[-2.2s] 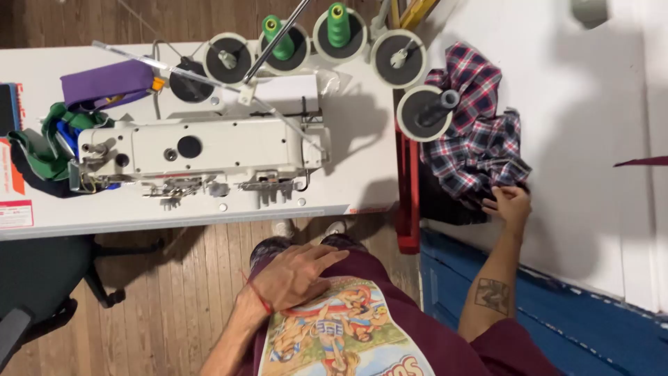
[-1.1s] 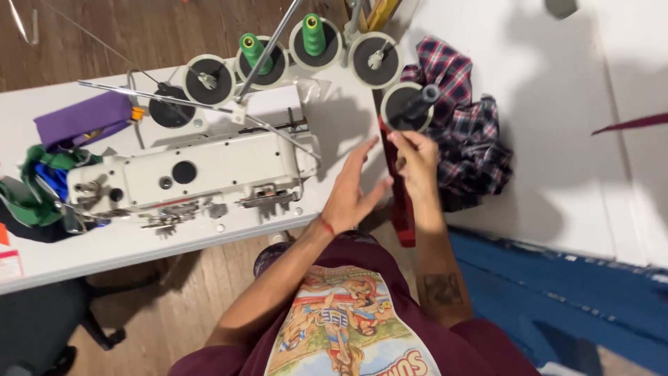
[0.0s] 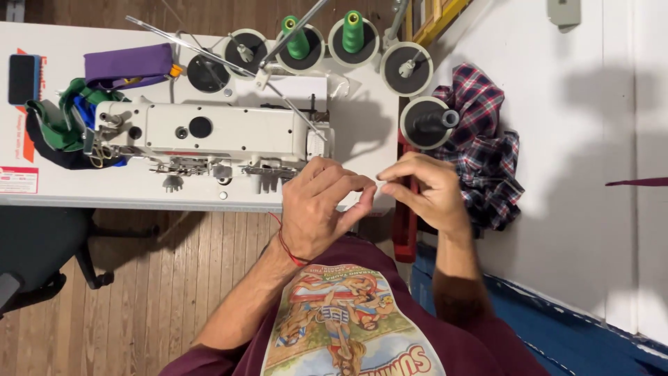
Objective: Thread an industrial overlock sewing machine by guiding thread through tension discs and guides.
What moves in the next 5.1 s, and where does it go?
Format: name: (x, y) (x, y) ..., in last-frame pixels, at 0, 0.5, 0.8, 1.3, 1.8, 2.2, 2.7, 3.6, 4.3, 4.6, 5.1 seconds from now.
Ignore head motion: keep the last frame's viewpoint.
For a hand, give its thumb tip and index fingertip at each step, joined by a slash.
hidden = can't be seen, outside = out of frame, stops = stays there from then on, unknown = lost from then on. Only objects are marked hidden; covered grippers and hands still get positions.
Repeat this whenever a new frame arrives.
black sewing thread: (377, 183) (391, 187) (422, 162) (487, 110) (572, 41) (561, 28) (558, 22) (562, 17) (567, 5) (556, 18) (548, 19)
left hand: (372, 185)/(368, 187) (350, 203)/(349, 183) (335, 182)/(331, 157) (373, 173)/(368, 153) (421, 138)/(417, 120) (425, 133)/(418, 118) (447, 95)/(439, 69) (500, 54)/(487, 38) (484, 54)/(473, 31) (483, 52)/(475, 31) (493, 40)/(484, 37)
right hand: (379, 187)/(378, 177) (394, 192)/(396, 189) (484, 213)/(484, 212) (436, 179)/(436, 171) (583, 46)/(591, 38) (576, 24)/(567, 19) (570, 20)/(562, 15) (576, 21)/(564, 9) outside (571, 16)/(560, 11) (566, 14)/(552, 15)

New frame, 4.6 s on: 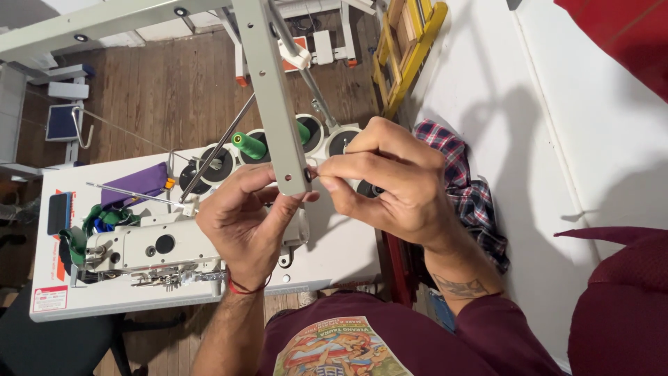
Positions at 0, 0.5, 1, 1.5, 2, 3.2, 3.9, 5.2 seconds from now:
black sewing thread: (315, 174) (314, 173) (315, 174) (316, 169) (340, 242) (381, 218) (427, 156) (330, 170)
left hand: (301, 189)/(289, 175) (297, 185)/(293, 181) (290, 178)/(284, 182) (277, 183)/(276, 181) (314, 255)/(323, 231) (331, 299)/(329, 278) (304, 234)/(296, 226) (314, 186)/(303, 165)
right hand: (326, 171)/(320, 167) (328, 167)/(319, 168) (328, 168)/(325, 169) (331, 167)/(326, 165) (348, 234)/(345, 222) (412, 197)/(411, 188) (433, 158)/(438, 142) (336, 163)/(338, 158)

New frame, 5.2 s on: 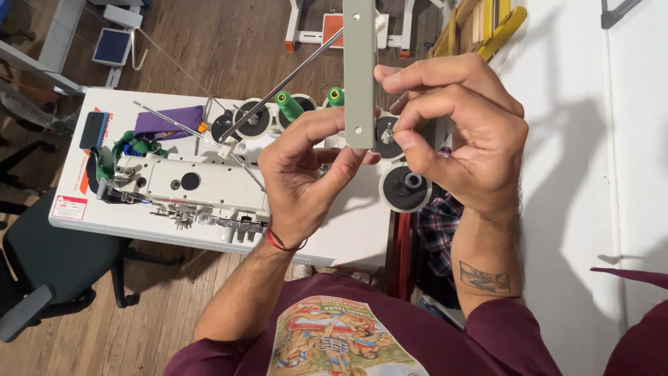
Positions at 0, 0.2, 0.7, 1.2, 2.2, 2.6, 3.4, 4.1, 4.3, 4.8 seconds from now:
black sewing thread: (389, 133) (389, 133) (382, 132) (374, 127) (319, 185) (278, 213) (240, 248) (366, 179) (363, 180) (337, 178)
left hand: (362, 148)/(358, 123) (364, 148)/(357, 123) (362, 149)/(356, 125) (359, 144)/(358, 137) (315, 173)/(304, 172) (284, 212)/(269, 209) (225, 251)/(215, 243) (264, 210)/(250, 195) (281, 205)/(274, 201) (234, 225)/(234, 225)
right hand: (399, 125)/(400, 122) (400, 125)/(397, 123) (394, 120)/(389, 124) (382, 129)/(383, 118) (413, 189)/(429, 174) (276, 220)/(284, 213) (250, 234)/(261, 231) (308, 219)/(309, 221) (303, 217)/(301, 218) (259, 216)/(261, 216)

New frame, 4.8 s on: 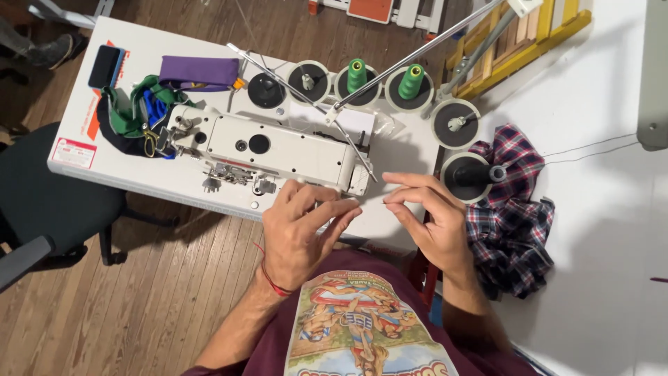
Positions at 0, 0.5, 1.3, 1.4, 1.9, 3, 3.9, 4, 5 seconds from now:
black sewing thread: (501, 172) (386, 188) (430, 186) (429, 187) (401, 181) (414, 171) (400, 181) (400, 180) (408, 174)
left hand: (355, 206)/(355, 206) (374, 182)/(381, 174) (411, 209)/(431, 173) (406, 205)/(426, 175) (391, 191)/(403, 178) (391, 189)/(389, 187) (394, 206)/(389, 198) (396, 205)/(387, 201) (392, 197)/(391, 192)
right hand: (388, 199)/(389, 200) (379, 195)/(386, 190) (417, 184)/(442, 187) (415, 186)/(442, 186) (413, 173)/(426, 175) (497, 222)/(491, 219) (397, 231)/(408, 183) (398, 225)/(407, 184) (422, 184)/(425, 184)

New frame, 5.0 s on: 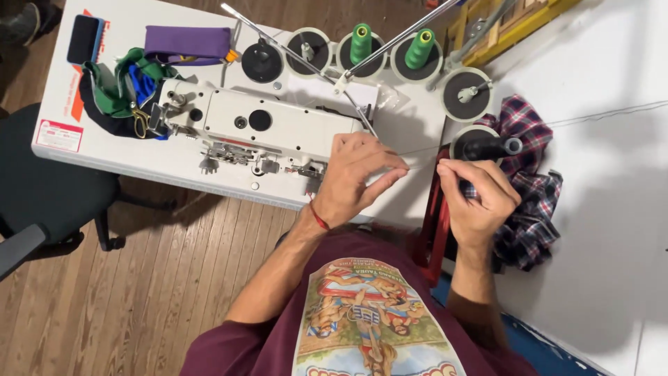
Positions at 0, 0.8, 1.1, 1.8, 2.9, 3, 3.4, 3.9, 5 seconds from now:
black sewing thread: (423, 150) (421, 156) (417, 154) (413, 167) (396, 173) (394, 173) (391, 175) (390, 176) (387, 178)
left hand: (406, 176)/(405, 170) (404, 173)/(407, 170) (402, 170)/(398, 168) (391, 171)/(391, 171) (392, 179)/(392, 178) (391, 180)/(392, 178) (387, 177)/(388, 175) (385, 178)/(384, 176) (381, 177)/(376, 178)
right hand: (438, 161)/(441, 161) (410, 175)/(406, 180) (404, 179)/(403, 178) (400, 188)/(422, 182) (400, 176)/(398, 172) (399, 176)/(397, 173) (399, 178)/(395, 174) (396, 177)/(394, 172) (383, 192)/(389, 179)

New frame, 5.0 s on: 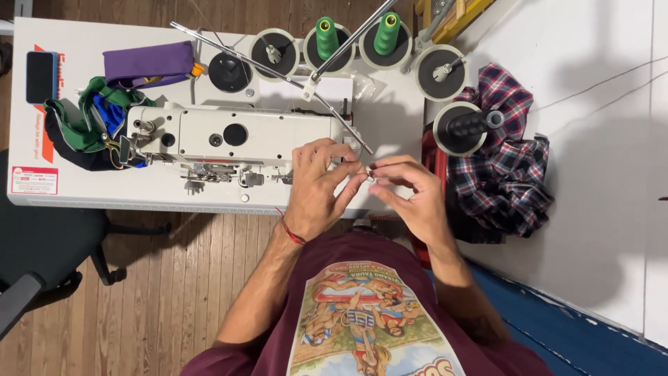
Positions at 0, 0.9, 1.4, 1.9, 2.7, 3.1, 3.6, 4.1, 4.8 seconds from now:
black sewing thread: (371, 174) (389, 168) (385, 174) (400, 189) (395, 176) (388, 175) (382, 171) stops
left hand: (364, 175)/(360, 176) (366, 168)/(362, 170) (363, 172)/(360, 170) (389, 199)/(394, 180) (378, 177)/(377, 176) (380, 181)/(380, 176) (375, 183)/(376, 180) (373, 178)/(370, 180) (371, 178)/(370, 179)
right hand: (369, 188)/(373, 175) (416, 174)/(413, 174) (416, 181)/(413, 180) (415, 198)/(412, 197) (413, 180)/(413, 183) (387, 185)/(384, 185) (388, 182)/(383, 186) (394, 160)/(396, 151) (377, 183)/(377, 173)

